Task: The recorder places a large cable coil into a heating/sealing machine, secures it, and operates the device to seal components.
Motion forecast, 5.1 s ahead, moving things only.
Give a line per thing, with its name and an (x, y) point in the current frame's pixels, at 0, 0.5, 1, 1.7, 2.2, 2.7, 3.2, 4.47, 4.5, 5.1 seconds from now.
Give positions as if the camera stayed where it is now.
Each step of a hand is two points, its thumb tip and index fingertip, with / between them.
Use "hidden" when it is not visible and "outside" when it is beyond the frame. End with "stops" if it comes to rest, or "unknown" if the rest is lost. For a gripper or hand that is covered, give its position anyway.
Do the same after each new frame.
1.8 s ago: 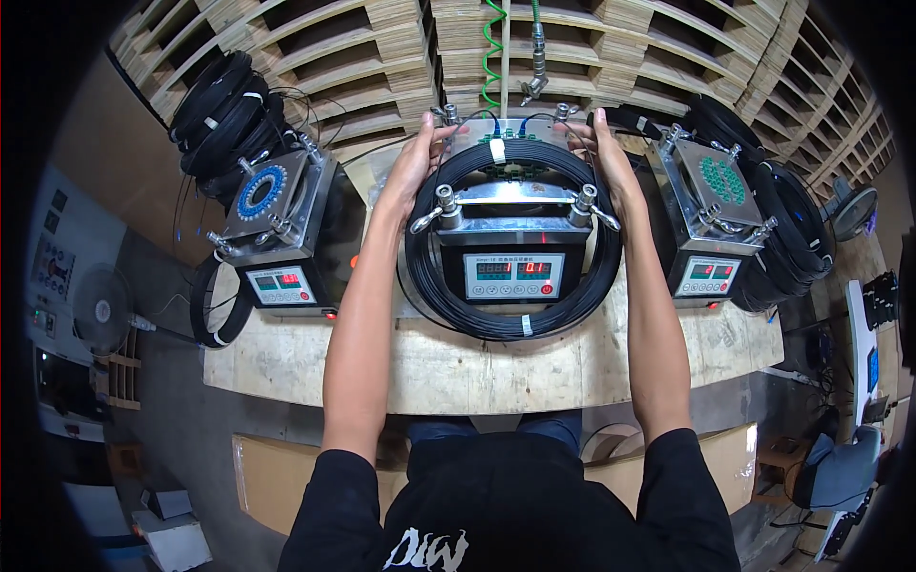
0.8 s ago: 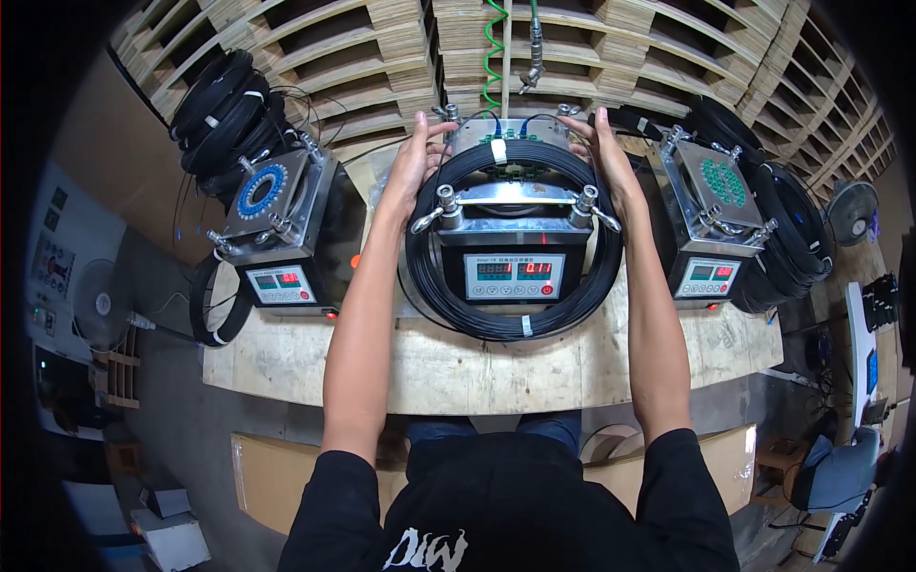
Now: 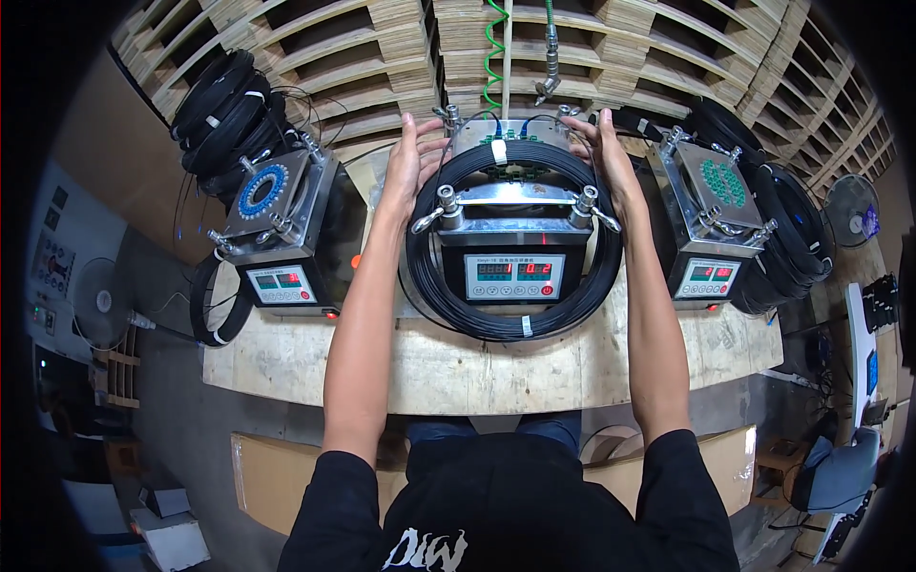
left hand: (406, 114)/(442, 125) (416, 114)/(435, 117) (413, 113)/(426, 117) (413, 111)/(418, 115) (412, 114)/(416, 115) (411, 115)/(415, 117) (424, 116)/(428, 115) (393, 114)/(432, 116) (394, 113)/(435, 115) (385, 118)/(415, 114)
right hand: (608, 110)/(563, 123) (609, 111)/(583, 115) (618, 110)/(595, 107) (617, 109)/(601, 104) (607, 109)/(594, 103) (606, 109)/(597, 105) (606, 111)/(592, 107) (624, 110)/(592, 105) (626, 110)/(593, 106) (631, 111)/(599, 104)

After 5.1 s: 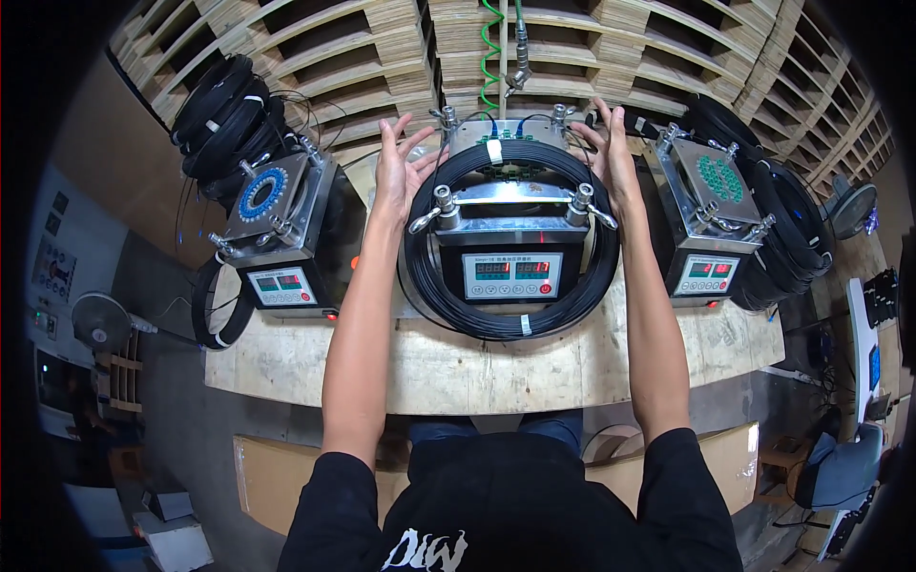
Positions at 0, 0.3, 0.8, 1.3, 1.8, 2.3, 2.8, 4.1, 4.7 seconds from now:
left hand: (382, 121)/(413, 117) (397, 116)/(424, 114) (398, 117)/(414, 114) (397, 119)/(407, 116) (408, 118)/(418, 114) stops
right hand: (625, 109)/(594, 103) (620, 110)/(598, 106) (615, 108)/(595, 104) (610, 109)/(594, 106) (613, 111)/(596, 106) (611, 109)/(593, 104) (603, 109)/(588, 104) (591, 114)/(583, 109) (596, 114)/(595, 108)

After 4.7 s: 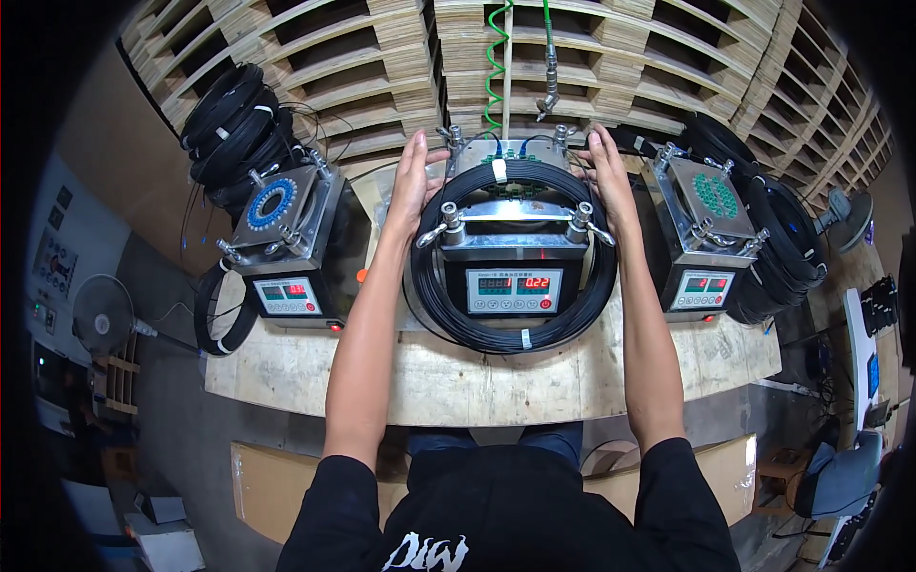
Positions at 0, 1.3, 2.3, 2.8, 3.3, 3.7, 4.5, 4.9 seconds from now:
left hand: (419, 137)/(424, 133) (413, 133)/(424, 130) (419, 135)/(423, 130) (420, 135)/(430, 131) (418, 136)/(427, 133) (414, 134)/(439, 133) (446, 189)/(441, 173) (411, 267)/(405, 245)
right hand: (595, 134)/(594, 128) (606, 135)/(588, 128) (600, 135)/(579, 133) (596, 137)/(577, 135) (592, 138)/(574, 136) (596, 137)/(575, 137) (589, 180)/(585, 165) (608, 254)/(615, 233)

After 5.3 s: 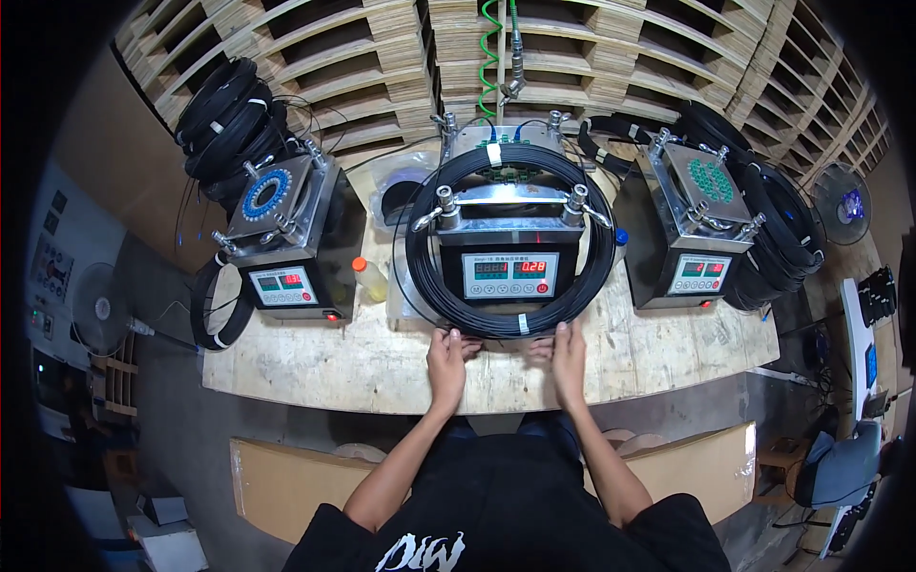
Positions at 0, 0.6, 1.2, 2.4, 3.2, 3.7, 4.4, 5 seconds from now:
left hand: (455, 330)/(462, 334) (485, 333)/(465, 333) (480, 319)/(478, 329) (423, 220)/(422, 217) (395, 154)/(408, 169) (438, 111)/(442, 120) (436, 114)/(444, 121) (439, 113)/(433, 123)
right hand: (562, 323)/(555, 317) (551, 327)/(569, 328) (554, 316)/(555, 323) (601, 230)/(609, 221) (626, 151)/(617, 171) (559, 107)/(570, 125) (571, 116)/(571, 120) (557, 102)/(541, 118)

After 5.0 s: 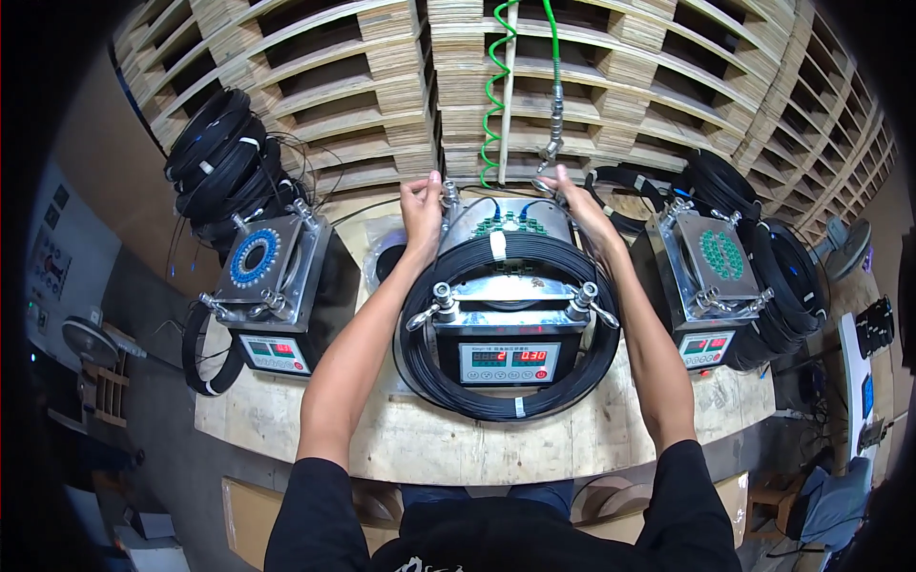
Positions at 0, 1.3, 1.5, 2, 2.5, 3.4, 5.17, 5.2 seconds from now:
metal clamp lever: (421, 317) (421, 317) (421, 317) (421, 317) (420, 315) (426, 311) (453, 314) (454, 315)
left hand: (436, 172)/(429, 181) (452, 172)/(460, 172) (454, 163)/(483, 179) (436, 171)/(450, 175) (423, 329)/(411, 312) (418, 314)/(412, 317) (465, 343)/(458, 312) (464, 343)/(461, 314)
right hand: (564, 167)/(544, 179) (568, 176)/(542, 189) (570, 175)/(544, 190) (567, 177)/(543, 190) (612, 293)/(612, 289) (606, 305)/(606, 305) stops

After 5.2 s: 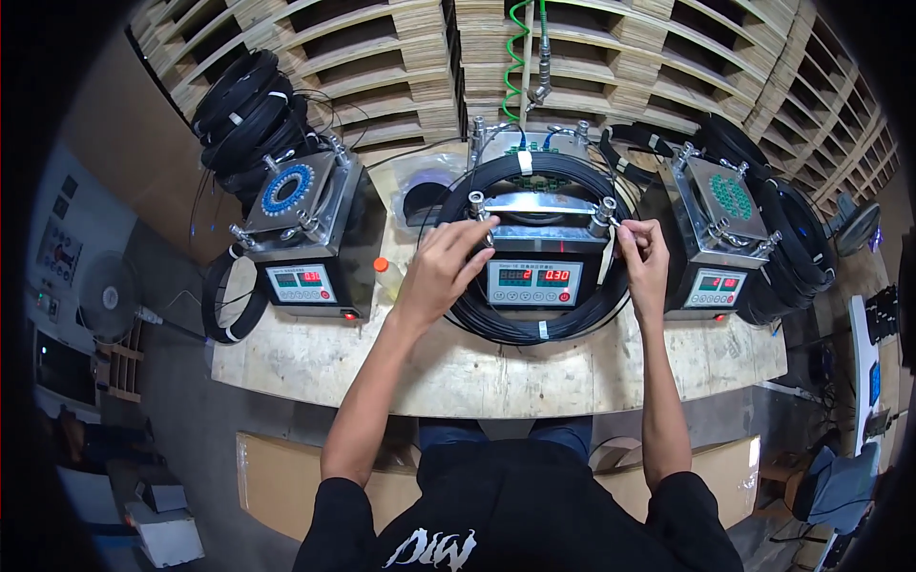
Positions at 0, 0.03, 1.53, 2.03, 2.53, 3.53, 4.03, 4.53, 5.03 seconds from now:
metal clamp lever: (617, 226) (615, 224) (620, 230) (607, 239) (582, 227) stops
left hand: (494, 255)/(488, 223) (493, 255)/(491, 224) (481, 227)/(466, 191) (482, 238)/(465, 191) (487, 236)/(468, 188) (462, 113)/(479, 131) (517, 150)/(512, 142) stops
right hand: (622, 228)/(622, 228) (622, 228)/(622, 229) (617, 229)/(621, 235) (603, 236)/(612, 239) (581, 237)/(584, 229) (612, 142)/(611, 142) (559, 150)/(554, 144) (568, 151)/(559, 149) (558, 147)/(557, 144)

